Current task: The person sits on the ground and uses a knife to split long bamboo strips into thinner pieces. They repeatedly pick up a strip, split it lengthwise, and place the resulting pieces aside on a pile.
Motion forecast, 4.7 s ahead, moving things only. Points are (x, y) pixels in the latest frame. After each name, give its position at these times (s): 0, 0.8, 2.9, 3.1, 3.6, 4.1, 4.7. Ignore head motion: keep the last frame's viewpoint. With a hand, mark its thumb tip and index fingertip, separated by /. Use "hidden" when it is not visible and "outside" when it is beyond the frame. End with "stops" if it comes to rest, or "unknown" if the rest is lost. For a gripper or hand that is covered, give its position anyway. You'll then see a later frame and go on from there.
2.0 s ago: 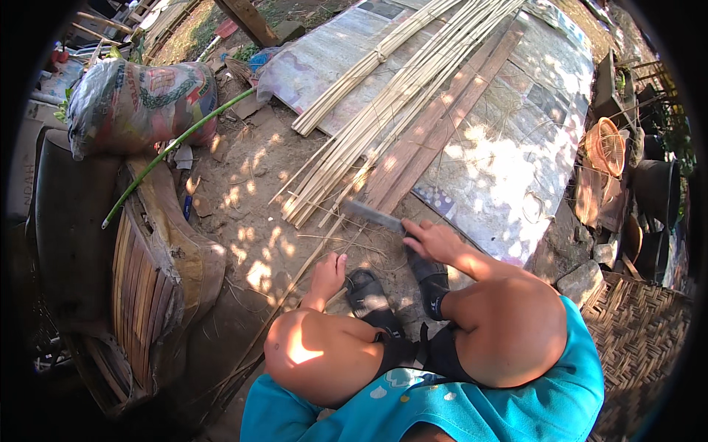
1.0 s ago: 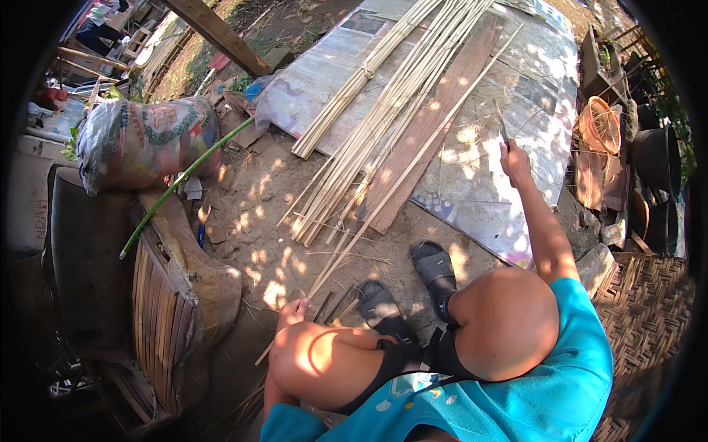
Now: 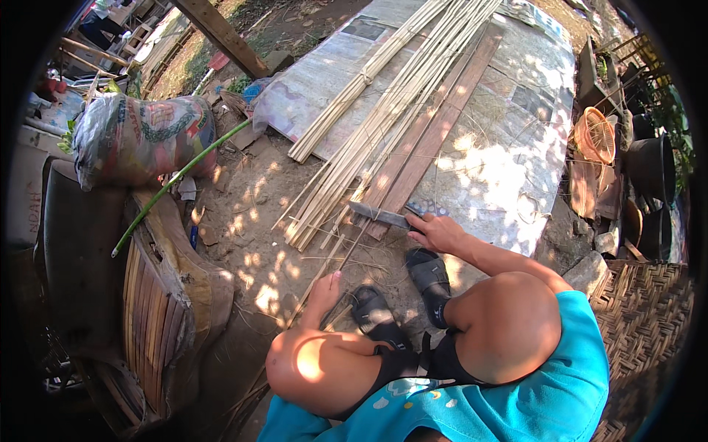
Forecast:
large knife with dark handle: (388, 218) (422, 175) (441, 163) (389, 224) (494, 130) (466, 140) (384, 238)
long thin bamboo strip: (371, 219) (375, 212) (377, 220) (356, 243) (367, 241) (362, 242) (352, 251)
left hand: (342, 271)/(339, 281) (327, 274)/(327, 289) (338, 271)/(337, 282) (323, 283)/(323, 300) (328, 285)/(323, 293) (348, 266)/(342, 270) (353, 260)/(348, 271)
right hand: (427, 218)/(428, 202) (453, 185)/(457, 177) (458, 181)/(461, 174) (435, 208)/(436, 197) (487, 160)/(492, 156) (470, 168)/(474, 161) (426, 237)/(425, 222)

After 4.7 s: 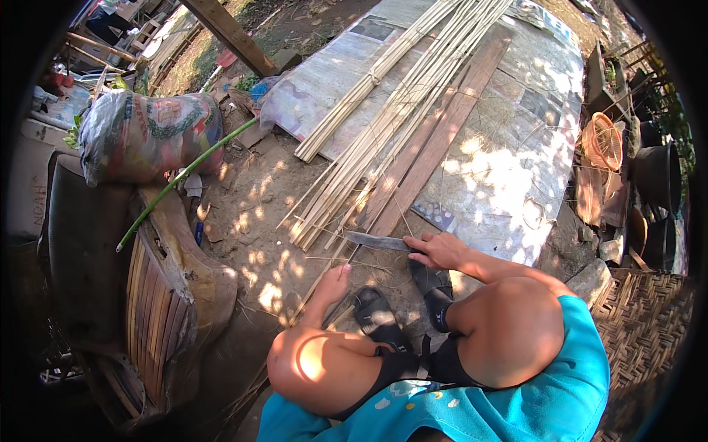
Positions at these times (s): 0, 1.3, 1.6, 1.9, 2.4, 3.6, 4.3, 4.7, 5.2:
large knife with dark handle: (385, 242) (382, 241) (410, 199) (447, 165) (458, 165) (416, 196) (485, 146) (484, 206) (422, 258)
long thin bamboo strip: (354, 254) (350, 262) (355, 260) (346, 271) (337, 281) (351, 269) (352, 260) (308, 332) (327, 293)
left hand: (354, 262)/(350, 273) (342, 273)/(340, 285) (343, 272)/(342, 287) (338, 280)/(337, 290) (326, 293)/(322, 301) (351, 272)/(346, 280) (347, 271)/(345, 280) (341, 296)/(341, 291) (324, 302)/(329, 301)
right hand: (427, 241)/(426, 226) (427, 224)/(428, 210) (437, 213)/(438, 199) (461, 187)/(464, 180) (471, 183)/(474, 175) (450, 203)/(452, 194) (490, 157)/(493, 150) (488, 223)/(490, 214) (505, 282)/(509, 268)

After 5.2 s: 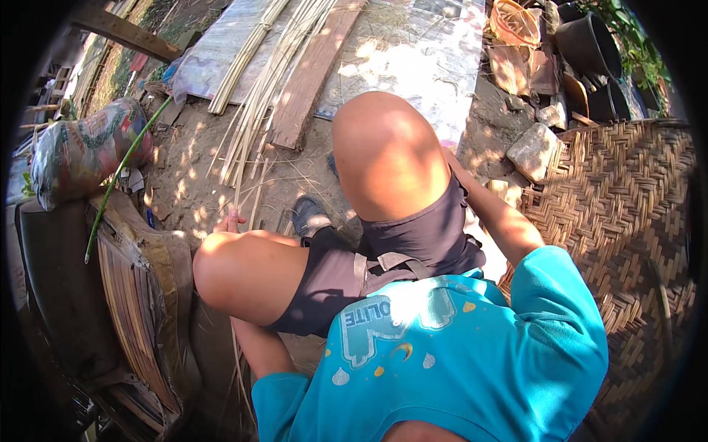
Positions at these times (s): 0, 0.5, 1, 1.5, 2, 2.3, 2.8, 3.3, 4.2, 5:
large knife with dark handle: (332, 164) (417, 156) (417, 156) (417, 156) (417, 156) (417, 156) (417, 156) (417, 156) (417, 156) (416, 144)
long thin bamboo strip: (251, 224) (259, 214) (268, 205) (268, 205) (268, 205) (268, 205) (268, 205) (268, 205) (268, 205) (263, 235)
left hand: (239, 223)/(246, 223) (198, 224)/(197, 217) (244, 136)/(245, 107) (264, 161)/(259, 132) (274, 156)/(271, 125) (275, 157)/(274, 125) (277, 161)/(276, 129) (278, 163)/(275, 132) (248, 156)/(250, 148) (257, 227)/(261, 236)
right hand: (420, 156)/(422, 144) (479, 273)/(484, 278) (457, 294)/(457, 293) (400, 179)/(402, 173) (363, 156)/(367, 151) (364, 161)/(368, 155) (364, 165)/(370, 159) (365, 169)/(370, 163) (378, 100)/(383, 90) (455, 221)/(452, 210)

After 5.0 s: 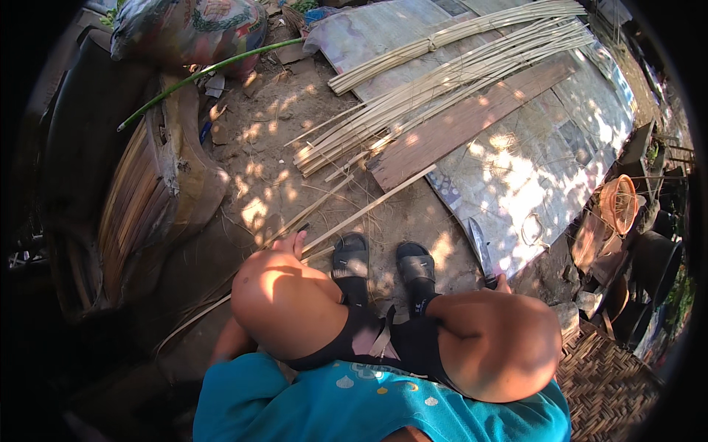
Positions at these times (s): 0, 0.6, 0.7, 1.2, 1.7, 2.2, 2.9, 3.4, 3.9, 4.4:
large knife with dark handle: (482, 254) (469, 220) (466, 203) (431, 181) (436, 192) (387, 201) (437, 145) (404, 177) (415, 157) (406, 155)
long thin bamboo strip: (312, 244) (275, 237) (280, 238) (303, 219) stops
long thin bamboo strip: hidden hidden hidden hidden (442, 79) (431, 46) (466, 124) (459, 130) (467, 122) (457, 126)
left hand: (309, 230)/(306, 237) (312, 221)/(296, 228) (297, 233)/(283, 237) (315, 153)/(312, 145) (378, 109)/(376, 104) (397, 57)/(388, 63) (463, 127)/(462, 126) (463, 131)/(462, 128) (469, 127)/(461, 129) (465, 123)/(459, 124)
right hand: (468, 348)/(472, 337) (458, 259)/(466, 255) (451, 237)/(459, 234) (435, 193)/(427, 196) (427, 214)/(425, 214) (403, 227)/(404, 210) (436, 188)/(439, 188) (417, 211)/(417, 208) (412, 215)/(411, 209) (408, 207)/(409, 196)

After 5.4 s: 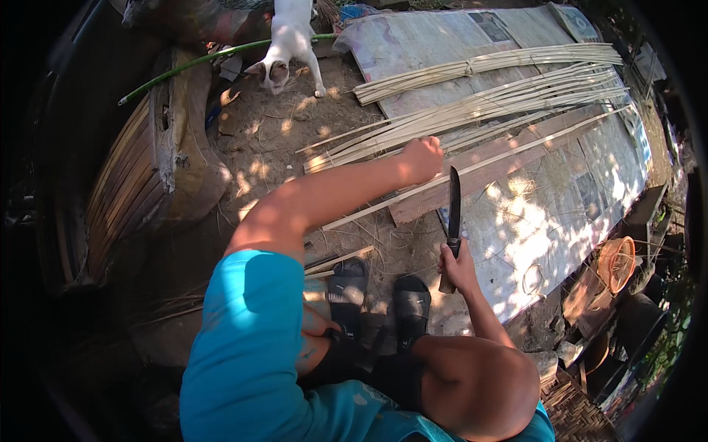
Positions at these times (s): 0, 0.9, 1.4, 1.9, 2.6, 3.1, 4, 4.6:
large knife with dark handle: (454, 221) (448, 198) (519, 182) (515, 179) (539, 199) (515, 180) (491, 183) (483, 182)
long thin bamboo strip: (469, 169) (430, 190) (419, 201) (421, 187) (422, 200) (388, 206) (383, 210) (369, 209)
left hand: (437, 175)/(427, 159) (348, 234)/(339, 232) (339, 235)/(332, 246) (303, 258)/(297, 260) (325, 239)/(316, 241) (302, 259)/(296, 260) (307, 246)/(302, 246) (302, 249)/(292, 248)
right hand: (441, 245)/(447, 240) (475, 218)/(482, 214) (497, 207)/(504, 204) (500, 208)/(506, 207) (516, 217)/(520, 218) (502, 206)/(509, 206) (470, 215)/(476, 208) (491, 210)/(498, 203)

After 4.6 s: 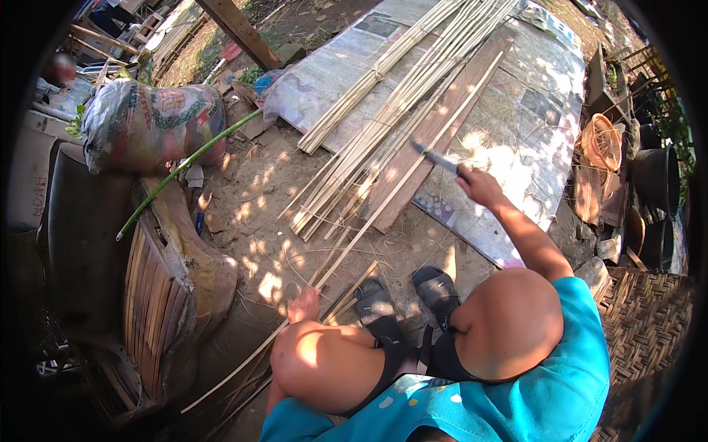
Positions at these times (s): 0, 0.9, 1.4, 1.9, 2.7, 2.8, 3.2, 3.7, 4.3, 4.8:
large knife with dark handle: (440, 161) (377, 259) (379, 237) (395, 216) (519, 132) (486, 139) (466, 145) (468, 156) (406, 197) (374, 253)
long thin bamboo strip: (361, 234) (365, 238) (351, 249) (345, 263) (347, 258) (341, 269) (329, 292) (344, 265) (334, 275) (340, 266)
left hand: (321, 292)/(313, 296) (348, 265)/(340, 267) (337, 271)/(336, 284) (323, 289)/(321, 306) (329, 281)/(323, 285) (332, 283)/(327, 289) (313, 308)/(311, 313) (343, 269)/(337, 274) (331, 280)/(329, 295) (345, 262)/(339, 265)
right hand: (460, 179)/(463, 171) (418, 231)/(419, 218) (424, 228)/(427, 215) (426, 210)/(429, 198) (516, 144)/(522, 145) (489, 158)/(495, 159) (469, 162)/(476, 159) (476, 179)/(482, 178) (428, 214)/(430, 203) (418, 232)/(420, 218)

